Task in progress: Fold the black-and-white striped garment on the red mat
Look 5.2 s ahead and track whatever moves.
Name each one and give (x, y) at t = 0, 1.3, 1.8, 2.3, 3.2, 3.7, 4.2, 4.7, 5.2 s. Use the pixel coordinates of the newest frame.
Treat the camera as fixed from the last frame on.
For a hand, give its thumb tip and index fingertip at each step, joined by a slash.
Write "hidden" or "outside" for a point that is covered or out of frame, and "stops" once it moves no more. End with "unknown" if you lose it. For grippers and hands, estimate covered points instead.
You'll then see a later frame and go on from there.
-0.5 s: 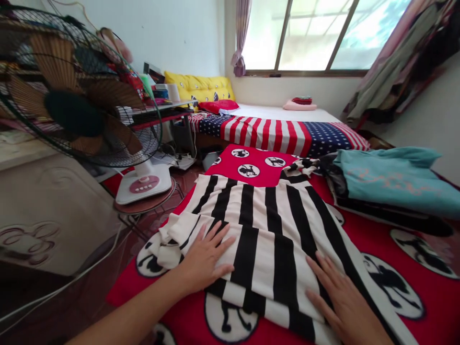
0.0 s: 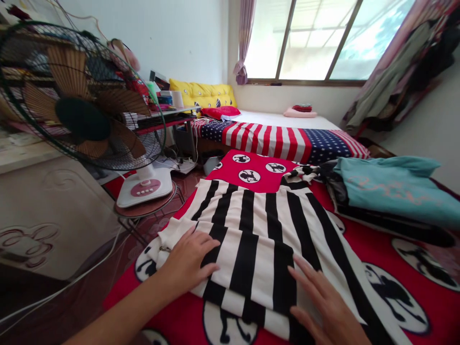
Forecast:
black-and-white striped garment: (262, 251) (262, 230) (262, 227) (270, 227) (255, 236) (252, 253) (254, 256) (252, 254) (257, 254)
left hand: (214, 267)/(219, 248) (288, 186)/(294, 180) (298, 180)/(303, 170) (278, 223)/(294, 216) (220, 190)/(230, 178) (209, 192)/(219, 191) (206, 193)/(214, 196) (228, 203)/(228, 198) (217, 198)/(220, 193)
right hand: (297, 306)/(292, 269) (287, 223)/(285, 221) (286, 224)/(283, 221) (340, 223)/(324, 214) (295, 231)/(292, 221) (332, 240)/(326, 234) (334, 266)/(326, 265) (305, 226)/(298, 217) (281, 234)/(277, 223)

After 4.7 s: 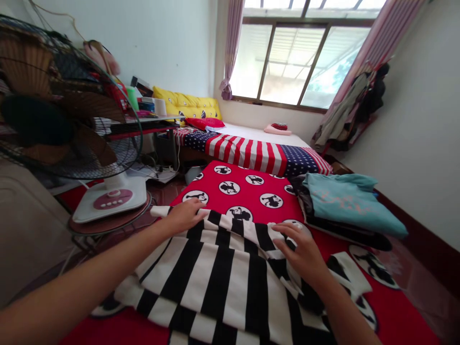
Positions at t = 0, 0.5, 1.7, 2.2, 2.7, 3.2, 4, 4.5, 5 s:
black-and-white striped garment: (226, 270) (232, 269) (228, 270) (226, 270) (225, 276) (225, 277) (223, 276) (218, 276) (222, 277)
left hand: (205, 216)/(206, 210) (194, 211)/(198, 205) (242, 240)/(251, 228) (243, 241)/(251, 228) (243, 240)/(250, 228) (241, 234)/(247, 224) (217, 307)/(222, 274) (178, 293)/(188, 300) (209, 243)/(214, 226)
right hand: (276, 237)/(271, 229) (256, 247)/(253, 235) (299, 226)/(306, 223) (305, 234)/(306, 231) (350, 275)/(341, 258) (370, 280)/(388, 302) (301, 272)/(294, 267) (292, 260)/(286, 250) (286, 241)/(277, 228)

